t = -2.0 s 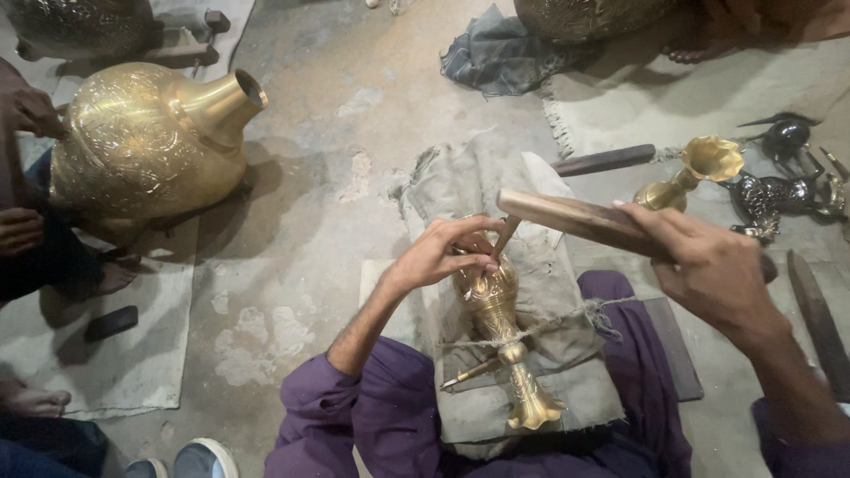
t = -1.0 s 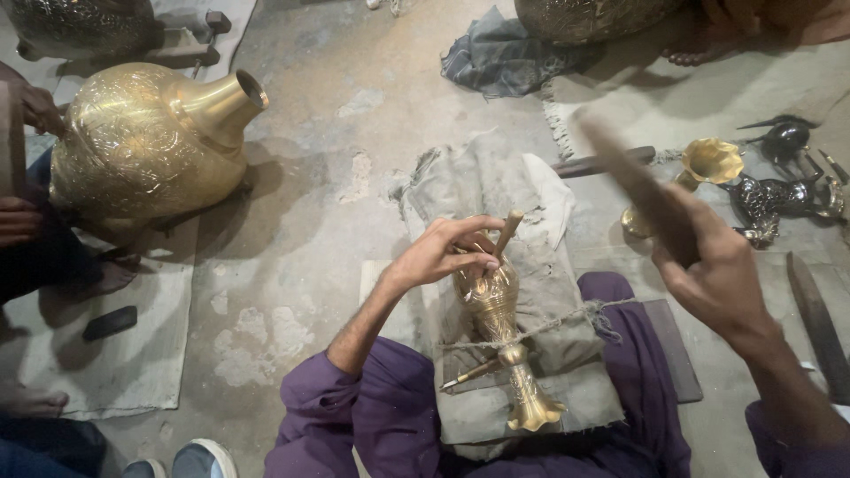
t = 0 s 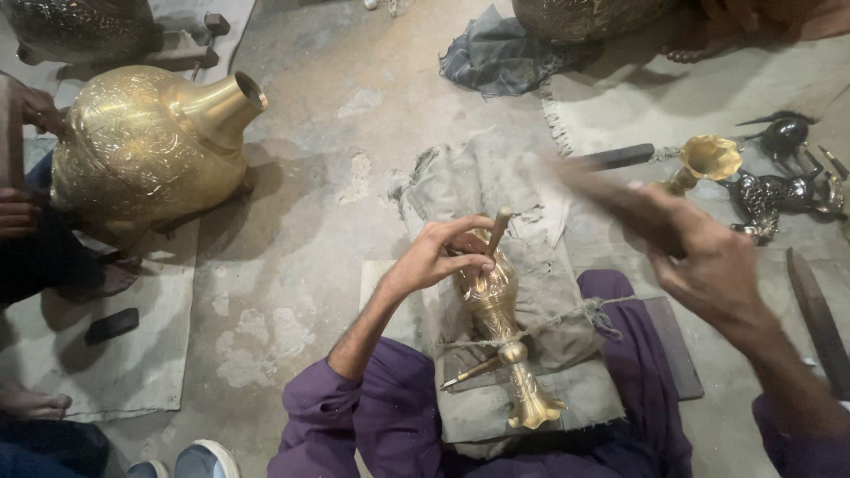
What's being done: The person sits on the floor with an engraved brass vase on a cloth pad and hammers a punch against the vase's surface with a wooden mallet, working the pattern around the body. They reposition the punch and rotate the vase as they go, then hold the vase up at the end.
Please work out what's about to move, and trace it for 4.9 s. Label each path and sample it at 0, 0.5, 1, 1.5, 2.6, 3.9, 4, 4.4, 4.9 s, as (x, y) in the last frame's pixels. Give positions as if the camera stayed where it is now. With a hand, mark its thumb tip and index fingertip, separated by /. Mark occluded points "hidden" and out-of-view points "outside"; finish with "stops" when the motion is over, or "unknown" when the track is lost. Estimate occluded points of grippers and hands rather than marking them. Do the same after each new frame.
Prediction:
wooden stick mallet: (637, 215) (630, 217) (631, 233) (615, 257) (634, 222) (663, 193) (625, 226) (669, 200) (637, 232)
right hand: (640, 246)/(632, 197) (640, 250)/(641, 192) (654, 259)/(631, 207) (625, 287)/(600, 231) (649, 245)/(636, 198) (647, 242)/(641, 182) (644, 252)/(625, 202) (648, 237)/(648, 181) (662, 257)/(634, 202)

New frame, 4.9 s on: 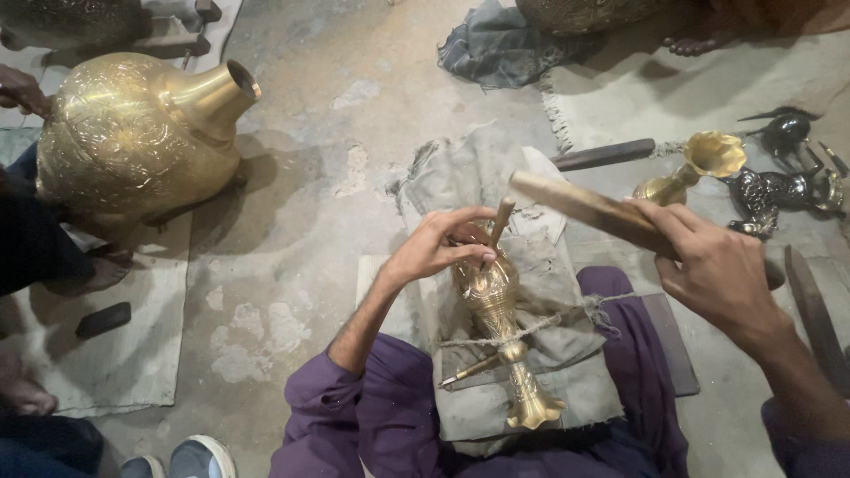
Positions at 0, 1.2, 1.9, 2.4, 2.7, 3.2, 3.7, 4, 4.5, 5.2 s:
wooden stick mallet: (637, 228) (652, 187) (639, 216) (655, 183) (645, 214) (649, 217) (653, 192) (639, 207) (630, 214) (624, 213)
right hand: (662, 254)/(635, 198) (634, 236)/(639, 183) (664, 244)/(651, 189) (638, 232)/(641, 181) (634, 236)/(639, 191) (635, 241)/(640, 190) (658, 226)/(665, 168) (659, 225)/(643, 177) (655, 235)/(629, 192) (637, 248)/(630, 189)

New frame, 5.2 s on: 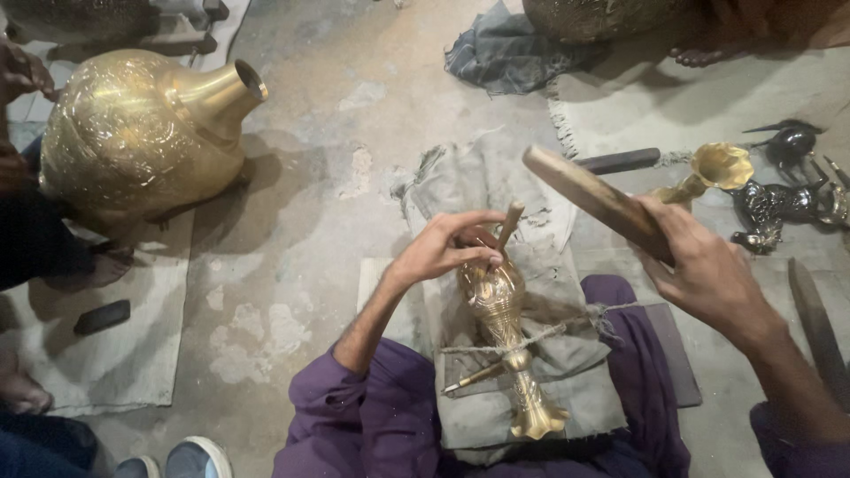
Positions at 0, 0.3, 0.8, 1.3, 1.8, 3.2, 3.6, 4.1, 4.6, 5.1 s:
wooden stick mallet: (630, 222) (641, 208) (628, 220) (628, 226) (637, 217) (641, 207) (632, 217) (641, 206) (636, 207) (637, 223)
right hand: (641, 258)/(635, 198) (639, 245)/(646, 182) (651, 240)/(630, 196) (652, 247)/(636, 196) (638, 250)/(649, 191) (642, 237)/(636, 185) (637, 246)/(632, 191) (640, 234)/(641, 179) (652, 236)/(633, 183) (656, 250)/(630, 195)

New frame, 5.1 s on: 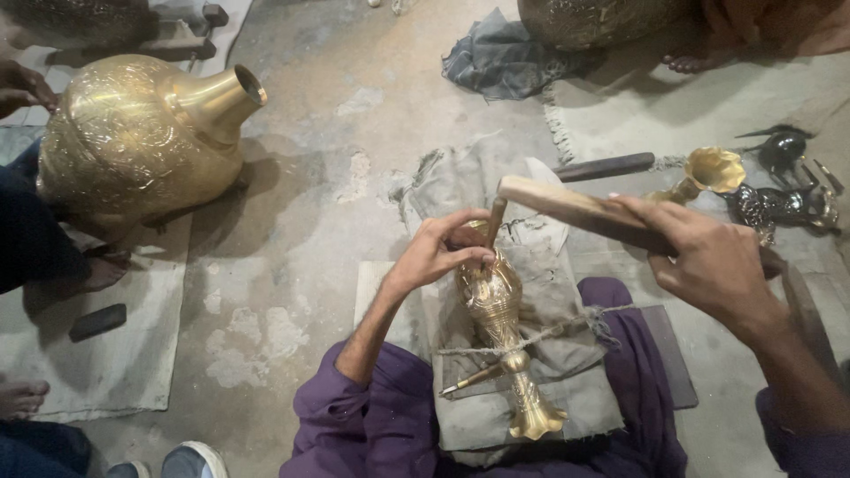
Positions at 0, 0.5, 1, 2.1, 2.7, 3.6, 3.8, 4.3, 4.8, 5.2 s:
wooden stick mallet: (632, 226) (643, 207) (646, 211) (634, 217) (634, 205) (609, 472) (579, 458) hidden hidden hidden
metal engraving punch: (493, 226) (496, 227) (492, 227) (490, 226) (488, 226) (386, 330) (389, 346) (502, 357) (471, 352) (460, 346)
left hand: (487, 256)/(494, 217) (487, 254)/(497, 214) (486, 256)/(492, 217) (484, 252)/(490, 213) (481, 250)/(488, 213) (401, 337)/(382, 316) (403, 346)/(400, 334) (531, 355)/(518, 352) (487, 335)/(482, 341) (478, 338)/(473, 333)
right hand: (652, 253)/(626, 199) (641, 236)/(637, 174) (638, 239)/(641, 175) (643, 245)/(627, 198) (654, 233)/(635, 175) (635, 455)/(599, 430) (598, 449)/(581, 423) (553, 388)/(546, 368) (533, 391)/(535, 382) (539, 408)/(540, 392)

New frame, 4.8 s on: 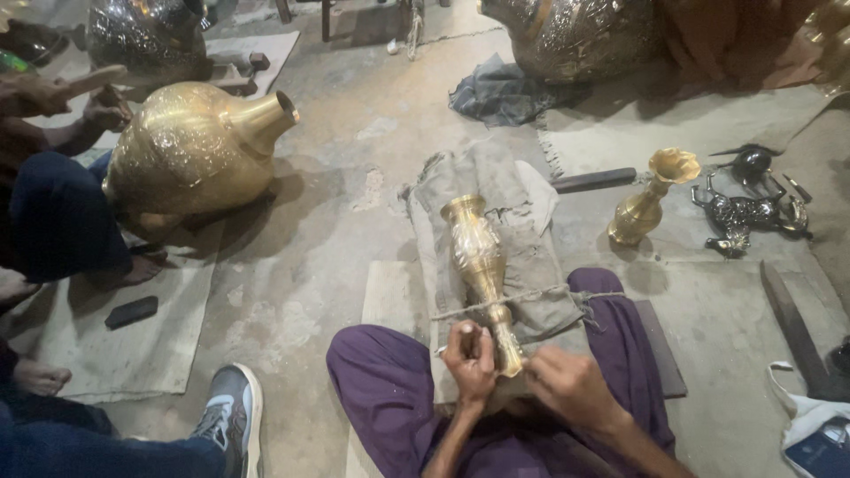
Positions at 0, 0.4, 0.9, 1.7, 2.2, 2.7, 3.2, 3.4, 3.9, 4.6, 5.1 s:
small engraved brass vase: (486, 283) (487, 286) (489, 292) (489, 285) (489, 285) (489, 285) (489, 285) (482, 285) (467, 284) (458, 290) (456, 289)
metal engraving punch: (469, 340) (459, 335) (406, 350) (401, 382) (417, 373) (402, 361) (463, 403) (466, 394) (404, 388) (389, 388) (368, 397)
left hand: (484, 324)/(480, 329) (476, 327)/(471, 322) (425, 339)/(418, 342) (414, 357)/(409, 370) (421, 349)/(422, 352) (410, 342)/(405, 341) (484, 400)/(474, 378) (471, 396)/(471, 375) (400, 383)/(406, 357) (386, 396)/(394, 359) (380, 372)/(385, 370)
right hand: (526, 374)/(528, 364) (532, 389)/(533, 373) (551, 391)/(554, 377) (545, 362)/(540, 335) (563, 298)/(564, 275) (562, 314)/(567, 289) (527, 243)/(516, 226) (499, 202)/(484, 185) (502, 212)/(498, 203) (499, 219)/(491, 209) (489, 222)/(479, 215)

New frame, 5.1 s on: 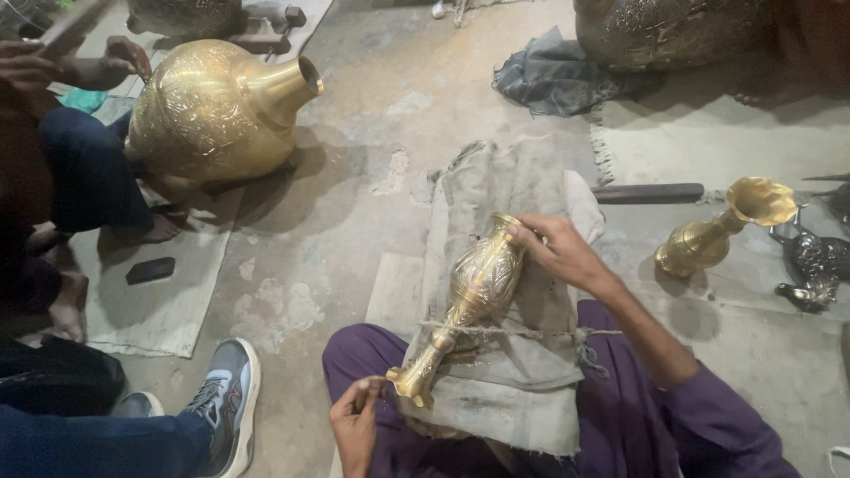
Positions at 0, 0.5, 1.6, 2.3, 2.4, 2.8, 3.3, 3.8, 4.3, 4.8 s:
wooden stick mallet: (508, 466) (508, 466) (524, 477) outside outside (671, 336) (614, 296) (599, 288) (635, 279) (609, 266)
metal engraving punch: (361, 397) (387, 383) (402, 299) (447, 261) (450, 262) (456, 274) (449, 310) (451, 301) (452, 292) (452, 286)
left hand: (377, 373)/(383, 370) (404, 377)/(405, 367) (421, 307)/(391, 280) (468, 274)/(434, 244) (470, 275)/(439, 244) (476, 278)/(449, 260) (465, 286)/(451, 276) (466, 284)/(452, 277) (473, 283)/(456, 265) (472, 281)/(448, 262)
right hand: (514, 231)/(505, 221) (514, 232)/(504, 228) outside/(526, 451) outside/(609, 449) outside/(612, 451) (666, 357)/(682, 319) (630, 288)/(584, 263) (608, 266)/(552, 248) (617, 259)/(567, 236) (629, 260)/(583, 226)

